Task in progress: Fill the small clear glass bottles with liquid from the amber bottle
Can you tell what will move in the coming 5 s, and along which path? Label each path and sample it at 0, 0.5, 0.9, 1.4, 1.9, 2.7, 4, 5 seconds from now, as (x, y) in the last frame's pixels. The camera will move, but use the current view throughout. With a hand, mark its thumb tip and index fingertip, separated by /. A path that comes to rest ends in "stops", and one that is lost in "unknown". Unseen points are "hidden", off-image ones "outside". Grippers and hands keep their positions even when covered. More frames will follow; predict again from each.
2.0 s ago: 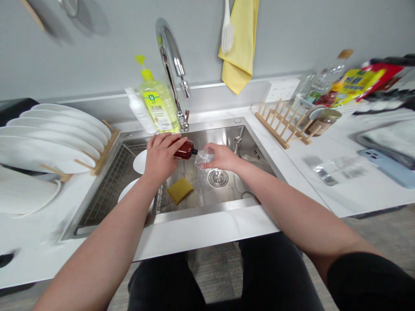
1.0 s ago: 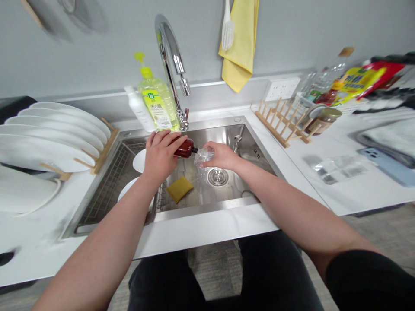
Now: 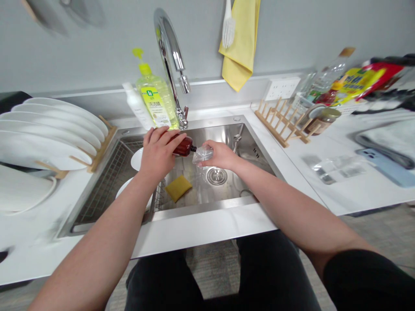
amber bottle: (176, 144) (176, 144) (175, 144) (173, 144) (171, 142) (173, 137) (181, 124) (194, 115)
left hand: (173, 151)/(187, 134) (174, 151)/(188, 135) (174, 150)/(187, 135) (174, 149)/(188, 135) (173, 147)/(184, 135) (172, 146)/(186, 135) (171, 138)/(189, 128) (178, 134)/(197, 125)
right hand: (199, 165)/(202, 151) (198, 166)/(202, 151) (198, 165)/(201, 151) (198, 165)/(201, 150) (197, 165)/(200, 150) (195, 165)/(199, 149) (193, 162)/(197, 144) (193, 161)/(197, 141)

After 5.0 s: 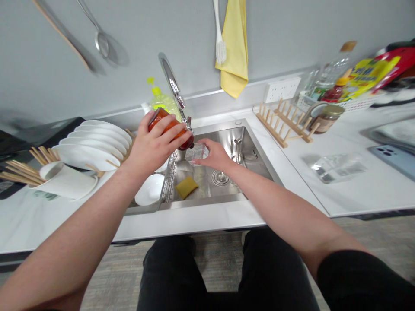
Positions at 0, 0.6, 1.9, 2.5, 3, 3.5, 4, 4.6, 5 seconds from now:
amber bottle: (171, 129) (173, 128) (139, 234) (151, 228) stops
small clear glass bottle: (197, 153) (197, 152) (236, 179) (277, 281) outside outside outside outside outside
left hand: (175, 141)/(189, 133) (179, 138)/(191, 132) (158, 241)/(149, 210) (164, 244)/(144, 206) (81, 226)/(70, 219) unknown
right hand: (191, 162)/(195, 145) (191, 162)/(196, 144) (232, 196)/(240, 167) outside/(277, 243) outside/(253, 276) outside/(235, 301) outside outside outside

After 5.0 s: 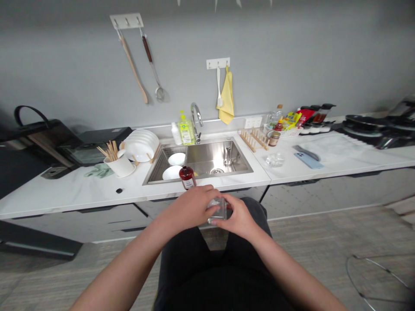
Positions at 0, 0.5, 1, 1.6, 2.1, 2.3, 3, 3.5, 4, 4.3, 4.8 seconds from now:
small clear glass bottle: (218, 209) (217, 209) (219, 210) (218, 211) (217, 213) (220, 209) (262, 169) (266, 161) stops
left hand: (216, 207)/(222, 200) (211, 213)/(224, 192) (216, 213)/(221, 201) (217, 214)/(226, 203) (215, 212)/(223, 202) (218, 208)/(224, 199) (165, 180)/(165, 180) (173, 175)/(173, 176) (171, 177)/(171, 178) (136, 184)/(131, 181) (129, 188)/(126, 188)
right hand: (211, 222)/(214, 199) (212, 221)/(214, 198) (212, 223)/(214, 201) (212, 223)/(213, 201) (211, 225)/(213, 202) (214, 222)/(216, 199) (255, 173)/(266, 168) (260, 163)/(274, 160) (261, 161)/(274, 158) (258, 169)/(267, 166) (212, 187)/(211, 173)

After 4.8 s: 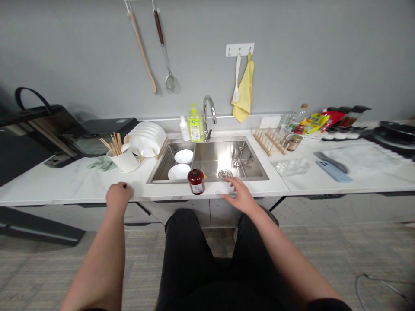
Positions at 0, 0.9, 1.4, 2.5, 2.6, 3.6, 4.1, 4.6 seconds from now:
amber bottle: (196, 181) (205, 181) (221, 199) (227, 211) (224, 213) (286, 186) (308, 173) (309, 173)
black bottle cap: (124, 186) (202, 173) (222, 189) (227, 206) (224, 207) (293, 176) (318, 164) (319, 163)
left hand: (132, 187)/(129, 186) (205, 174)/(202, 173) (218, 190)/(218, 190) (228, 203)/(230, 196) (227, 205)/(225, 192) (185, 182)/(184, 179) (173, 176)/(170, 174) (171, 176)/(169, 175)
right hand: (223, 195)/(223, 180) (199, 192)/(202, 172) (214, 211)/(217, 186) (216, 224)/(221, 194) (216, 229)/(221, 195) (276, 190)/(290, 179) (298, 177)/(318, 170) (249, 175)/(254, 181)

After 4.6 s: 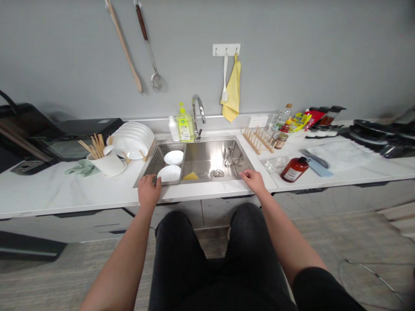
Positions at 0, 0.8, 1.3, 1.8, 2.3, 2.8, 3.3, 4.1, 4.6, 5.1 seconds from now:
amber bottle: (294, 169) (294, 169) (276, 175) (256, 177) stops
small clear glass bottle: (273, 165) (273, 165) (273, 165) (273, 165) (275, 165) (294, 183) (226, 224) (218, 231) (218, 230) (225, 228)
white pump top with tube: hidden hidden hidden hidden hidden hidden (225, 213) (214, 223) (215, 220) (224, 214)
black bottle cap: (303, 160) (303, 160) (287, 166) (261, 166) stops
left hand: (159, 178)/(157, 177) (159, 178)/(157, 177) (159, 178)/(157, 177) (159, 178)/(156, 177) (159, 178)/(156, 177) (158, 179)/(155, 177) (216, 223)/(214, 193) (226, 234)/(226, 215) (217, 230)/(217, 205) (216, 233)/(215, 200)
right hand: (239, 174)/(244, 179) (286, 176)/(310, 174) (267, 180)/(286, 169) (260, 182)/(270, 171) (268, 167)/(282, 162) (293, 187)/(305, 179) (229, 242)/(226, 207) (217, 251)/(213, 211) (219, 249)/(215, 209) (226, 246)/(223, 206)

